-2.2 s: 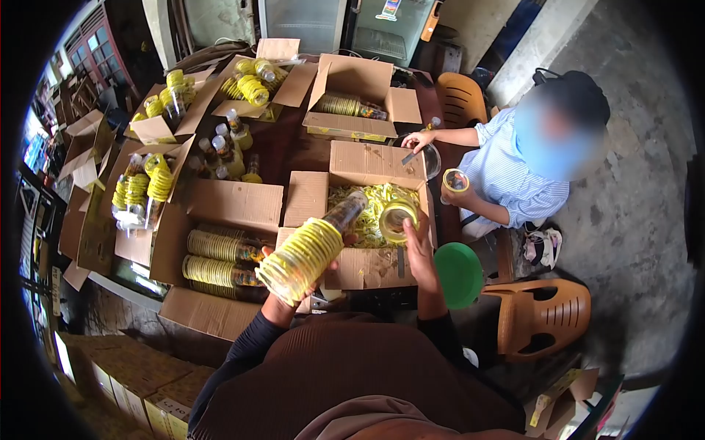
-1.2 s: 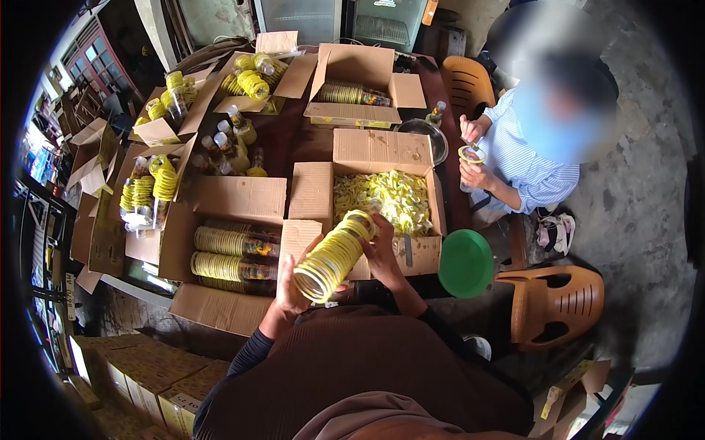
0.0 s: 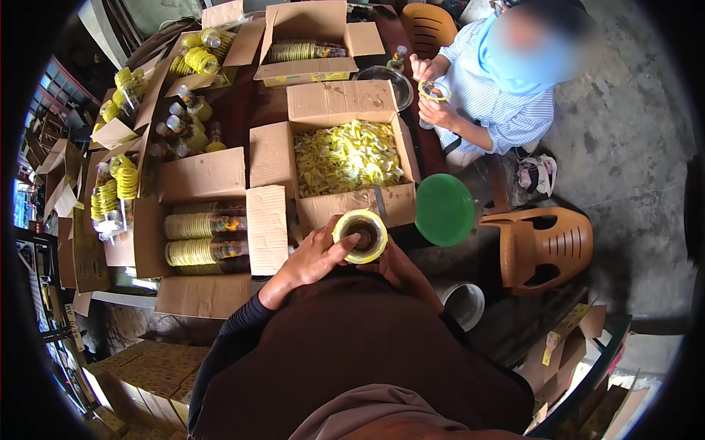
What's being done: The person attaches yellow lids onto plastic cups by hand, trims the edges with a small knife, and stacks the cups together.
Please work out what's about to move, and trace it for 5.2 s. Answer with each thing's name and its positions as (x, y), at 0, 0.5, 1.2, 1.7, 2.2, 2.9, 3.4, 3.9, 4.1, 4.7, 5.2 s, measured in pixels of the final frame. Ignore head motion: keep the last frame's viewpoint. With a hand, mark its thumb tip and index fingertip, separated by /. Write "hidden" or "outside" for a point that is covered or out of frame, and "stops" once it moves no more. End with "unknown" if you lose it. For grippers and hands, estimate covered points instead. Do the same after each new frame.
tall stack of yellow-rimmed plastic cups: (360, 236) (371, 232) (373, 246) (392, 229) (408, 235) (425, 263) (449, 263) (444, 245) (447, 246) (431, 235) (391, 233)
left hand: (350, 248)/(348, 221) (360, 241)/(367, 229) (363, 247)/(362, 242) (379, 229)/(377, 226) (362, 228)/(362, 235) (385, 234)/(384, 227) (427, 231)/(426, 226) (436, 225)/(432, 215) (428, 214)/(423, 205) (383, 203)/(405, 190) (334, 234)/(317, 219)
right hand: (381, 231)/(366, 227) (392, 228)/(379, 225) (396, 234)/(382, 228) (411, 219)/(393, 205) (436, 229)/(424, 213) (452, 268)/(447, 249) (478, 271)/(480, 255) (454, 269)/(456, 253) (464, 263)/(466, 243) (466, 252)/(461, 227) (436, 233)/(422, 222)

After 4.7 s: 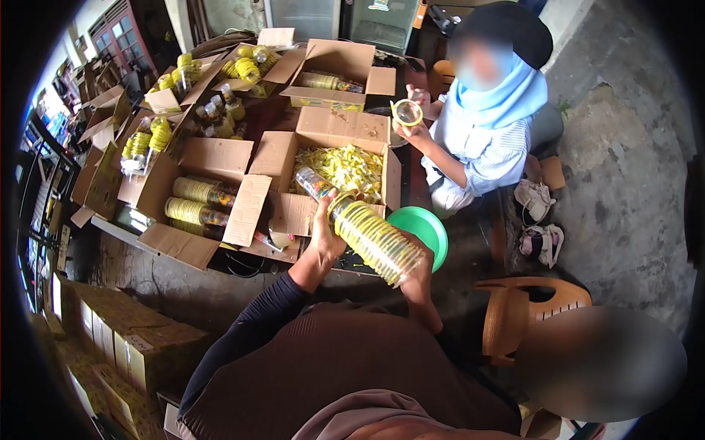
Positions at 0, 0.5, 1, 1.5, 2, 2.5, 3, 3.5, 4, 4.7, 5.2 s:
tall stack of yellow-rimmed plastic cups: (362, 229) (333, 225) (249, 204) (190, 168) (201, 173) (203, 176) (201, 174) (203, 176) (183, 161) (213, 135) (199, 107)
clear plastic cup with yellow rim: hidden hidden hidden hidden hidden hidden hidden hidden (211, 179) (239, 176) (280, 191)
left hand: (324, 187)/(353, 189) (286, 212)/(282, 202) (236, 218)/(218, 190) (209, 179)/(191, 169) (212, 167)/(201, 179) (190, 171)/(183, 180) (182, 160)/(178, 156) (187, 158)/(182, 156) (168, 135)/(165, 134) (166, 124)/(161, 102) (210, 121)/(208, 97)
right hand: (391, 251)/(394, 228) (371, 232)/(363, 221) (269, 184)/(262, 189) (229, 159)/(229, 164) (267, 192)/(267, 194) (259, 201)/(263, 198) (227, 189)/(224, 169) (227, 193)/(225, 172) (210, 189)/(215, 166) (229, 186)/(240, 169) (275, 203)/(289, 175)

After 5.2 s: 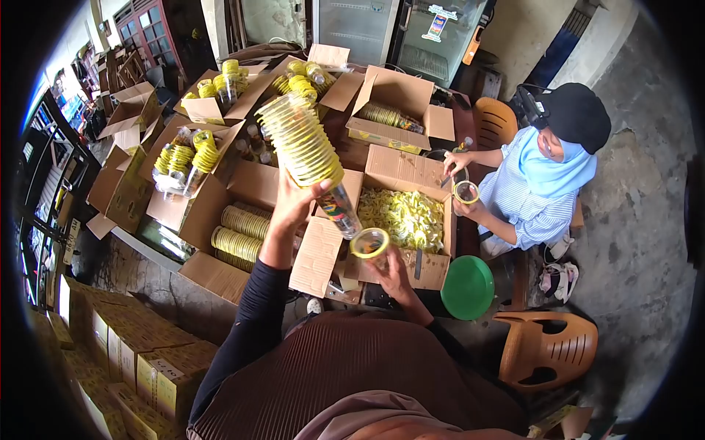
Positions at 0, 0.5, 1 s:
tall stack of yellow-rimmed plastic cups: (307, 157) (371, 213) (370, 214)
clear plastic cup with yellow rim: (372, 249) (462, 155) (403, 180)
left hand: (331, 182)/(314, 144) (365, 249)/(368, 179) (357, 251)/(363, 183)
right hand: (366, 259)/(384, 233) (455, 166)/(505, 135) (466, 140)/(455, 107)

